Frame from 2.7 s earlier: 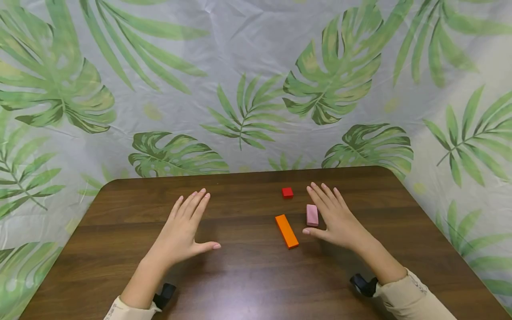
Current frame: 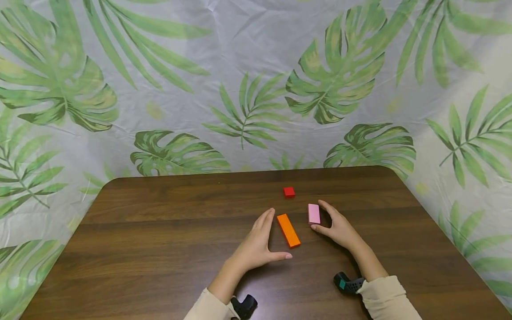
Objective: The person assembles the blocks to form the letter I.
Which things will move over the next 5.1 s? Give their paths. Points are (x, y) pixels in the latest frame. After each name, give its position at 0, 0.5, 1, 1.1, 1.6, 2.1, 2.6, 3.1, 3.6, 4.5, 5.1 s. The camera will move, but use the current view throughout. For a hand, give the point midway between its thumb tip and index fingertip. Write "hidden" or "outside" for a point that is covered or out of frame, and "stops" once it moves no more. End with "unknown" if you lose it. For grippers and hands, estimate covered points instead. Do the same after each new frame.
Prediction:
long orange block: (289, 230) (289, 230) (289, 230) (289, 230) (289, 230) (289, 230) (286, 228) (279, 228) (270, 226) (262, 228) (262, 228)
left hand: (286, 230) (286, 231) (288, 229) (288, 228) (288, 228) (288, 227) (286, 226) (279, 226) (271, 224) (262, 225) (262, 226)

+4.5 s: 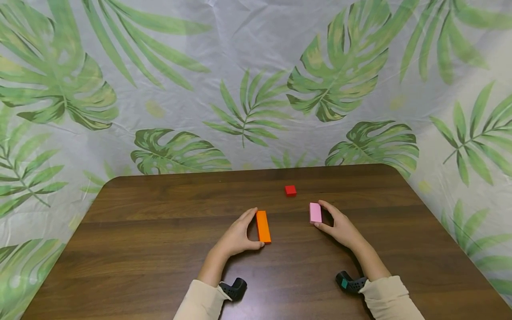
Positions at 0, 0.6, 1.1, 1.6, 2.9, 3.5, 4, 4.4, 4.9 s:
pink rectangular block: (315, 212) (315, 212) (315, 212) (315, 214) (306, 216) (295, 222) (285, 230) (279, 238) (272, 247)

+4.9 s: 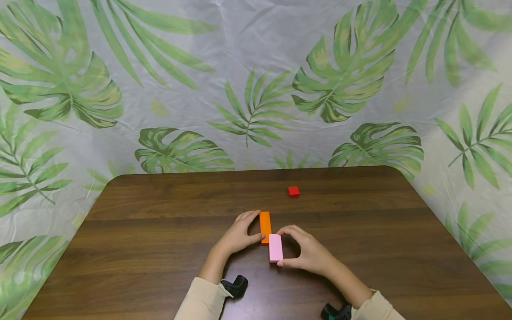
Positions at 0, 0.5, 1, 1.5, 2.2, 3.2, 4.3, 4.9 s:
pink rectangular block: (275, 248) (272, 255) stops
right hand: (280, 247) (277, 253) (275, 257) (275, 259) (275, 258) (274, 256) (274, 252) (275, 247)

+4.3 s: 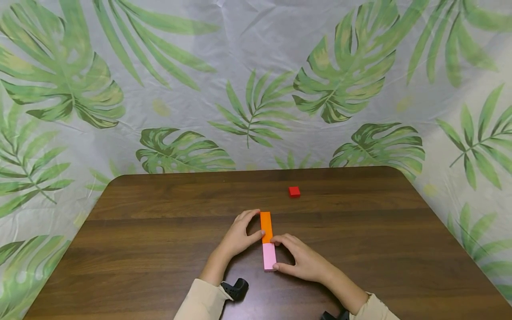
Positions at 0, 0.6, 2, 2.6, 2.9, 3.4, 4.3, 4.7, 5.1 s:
left hand: (266, 220) (268, 231) (270, 235) unknown
right hand: (275, 252) (275, 248) (284, 212) (292, 196) stops

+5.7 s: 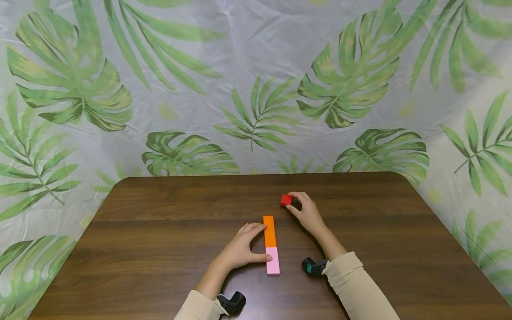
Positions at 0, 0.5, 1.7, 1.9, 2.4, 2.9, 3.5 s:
small red square block: (286, 200) (279, 201) (270, 205) stops
right hand: (290, 200) (284, 201) (274, 204) stops

